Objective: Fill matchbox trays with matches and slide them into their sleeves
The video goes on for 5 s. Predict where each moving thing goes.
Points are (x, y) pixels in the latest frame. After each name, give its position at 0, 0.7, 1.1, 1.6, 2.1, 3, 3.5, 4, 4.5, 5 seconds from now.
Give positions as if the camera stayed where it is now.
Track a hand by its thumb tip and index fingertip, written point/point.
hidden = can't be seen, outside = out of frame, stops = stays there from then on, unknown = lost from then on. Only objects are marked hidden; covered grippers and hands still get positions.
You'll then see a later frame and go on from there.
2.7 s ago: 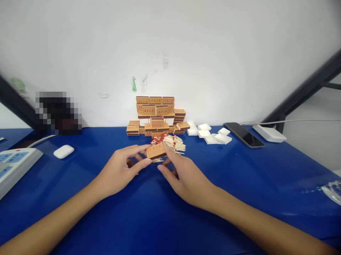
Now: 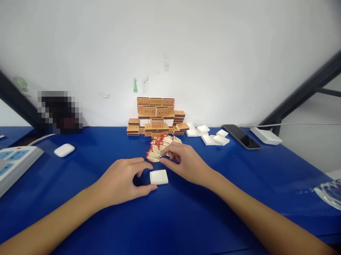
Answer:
white matchbox tray: (159, 177) (156, 175) (156, 176) (156, 176) (157, 174) (157, 174) (156, 172) (156, 164) stops
small bunch of red-tipped matches: hidden hidden (159, 162) (158, 163) (167, 163) (158, 175) (157, 175) (157, 167) stops
left hand: (154, 185)/(153, 171) (152, 183)/(150, 173) (152, 183)/(149, 174) (151, 183)/(149, 174) (152, 183)/(151, 173) (152, 182)/(150, 173) (151, 180)/(150, 171) (151, 172)/(150, 161) stops
right hand: (162, 158)/(162, 158) (159, 158)/(161, 159) (164, 164)/(165, 160) (162, 163)/(167, 164) (172, 163)/(177, 166) (162, 174)/(161, 174) (164, 172)/(164, 174) (167, 167)/(166, 169) (166, 161)/(168, 164) (163, 167)/(163, 167)

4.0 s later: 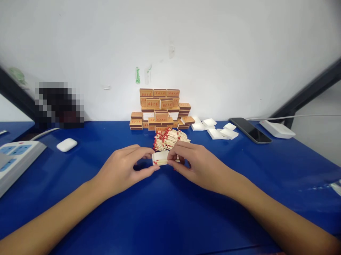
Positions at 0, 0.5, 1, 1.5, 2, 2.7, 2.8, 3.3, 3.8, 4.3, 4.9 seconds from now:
white matchbox tray: (161, 159) (161, 157) (161, 159) (162, 162) (161, 159) (163, 172) stops
small bunch of red-tipped matches: (162, 162) (163, 161) (162, 163) (162, 166) (161, 164) (163, 177) (163, 177) (163, 178) (164, 177) (164, 178) hidden
red-tipped match: hidden (179, 166) (179, 166) (179, 166) (179, 166) (178, 165) (178, 166) (166, 168) (163, 172) hidden hidden
small bunch of red-tipped matches: hidden hidden hidden hidden (175, 159) (175, 159) (175, 159) (175, 159) (174, 158) (175, 156) (165, 171)
left hand: (156, 167)/(155, 156) (156, 167)/(155, 154) (156, 168)/(155, 154) (158, 170)/(157, 158) (155, 166)/(154, 155) (156, 179)/(156, 169) stops
right hand: (173, 162)/(171, 164) (172, 156)/(174, 159) (169, 162)/(169, 162) (172, 166)/(171, 168) (180, 155)/(181, 158) (182, 164)/(185, 166) (181, 163)/(182, 164) (171, 167)/(174, 171) (181, 158)/(182, 158) (180, 157)/(185, 159) (170, 171)/(172, 172)

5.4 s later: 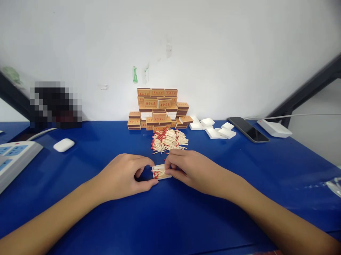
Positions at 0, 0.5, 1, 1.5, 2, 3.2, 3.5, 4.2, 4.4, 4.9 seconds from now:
right hand: (168, 171)/(170, 173) (170, 171)/(172, 173) (168, 170)/(164, 170) (169, 170)/(163, 171) (173, 174)/(174, 178) (161, 169)/(161, 171) (160, 170)/(160, 171) (167, 170)/(168, 173) (166, 169)/(167, 172) (167, 173)/(169, 173)

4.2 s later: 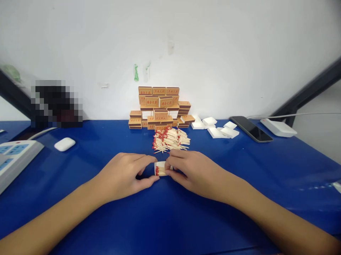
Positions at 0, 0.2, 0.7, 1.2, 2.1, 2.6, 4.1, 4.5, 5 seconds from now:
white matchbox tray: (163, 169) (163, 170) (164, 175) (164, 176) (164, 176) (165, 176) (164, 171) stops
small bunch of red-tipped matches: (162, 169) (162, 171) (163, 175) (163, 176) (163, 176) (164, 176) (164, 171) hidden hidden
red-tipped match: hidden hidden hidden hidden hidden hidden (171, 161) (165, 168) hidden
left hand: (156, 175)/(157, 165) (155, 177)/(156, 168) (155, 182)/(156, 172) (156, 183)/(157, 174) (156, 183)/(157, 175) (156, 183)/(157, 174) (155, 179)/(157, 168) (155, 179)/(157, 169) (156, 178)/(159, 168)
right hand: (169, 170)/(169, 173) (167, 169)/(168, 171) (169, 172)/(170, 173) (171, 175)/(170, 175) (169, 176)/(171, 180) (170, 174)/(172, 178) (176, 160)/(180, 164) (171, 167)/(174, 169) (181, 153)/(182, 155)

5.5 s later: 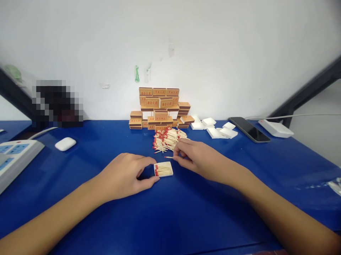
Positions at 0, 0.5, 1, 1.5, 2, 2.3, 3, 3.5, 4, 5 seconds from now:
red-tipped match: hidden (159, 151) (163, 157) hidden hidden hidden hidden hidden hidden hidden
few red-tipped matches: hidden hidden hidden hidden (172, 149) (172, 150) (165, 173) (165, 174) (165, 174) hidden
right hand: (177, 159)/(179, 162) (163, 148)/(173, 152) (169, 159)/(175, 162) (179, 144)/(181, 147) (177, 150)/(182, 152) (180, 153)/(183, 155) (176, 178)/(176, 177) (167, 171)/(168, 173) (167, 170)/(169, 172) (170, 168)/(171, 171)

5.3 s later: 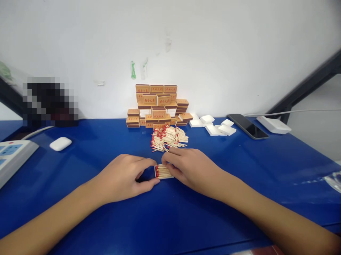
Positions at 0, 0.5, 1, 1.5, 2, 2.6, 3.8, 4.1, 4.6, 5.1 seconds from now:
right hand: (169, 165)/(169, 168) (168, 173)/(167, 178) (166, 178)/(164, 182) (165, 179)/(162, 182) (165, 181)/(163, 184) (166, 176)/(167, 179) (166, 171)/(169, 174) (166, 168)/(168, 172) (177, 147)/(177, 150) (179, 151)/(178, 152)

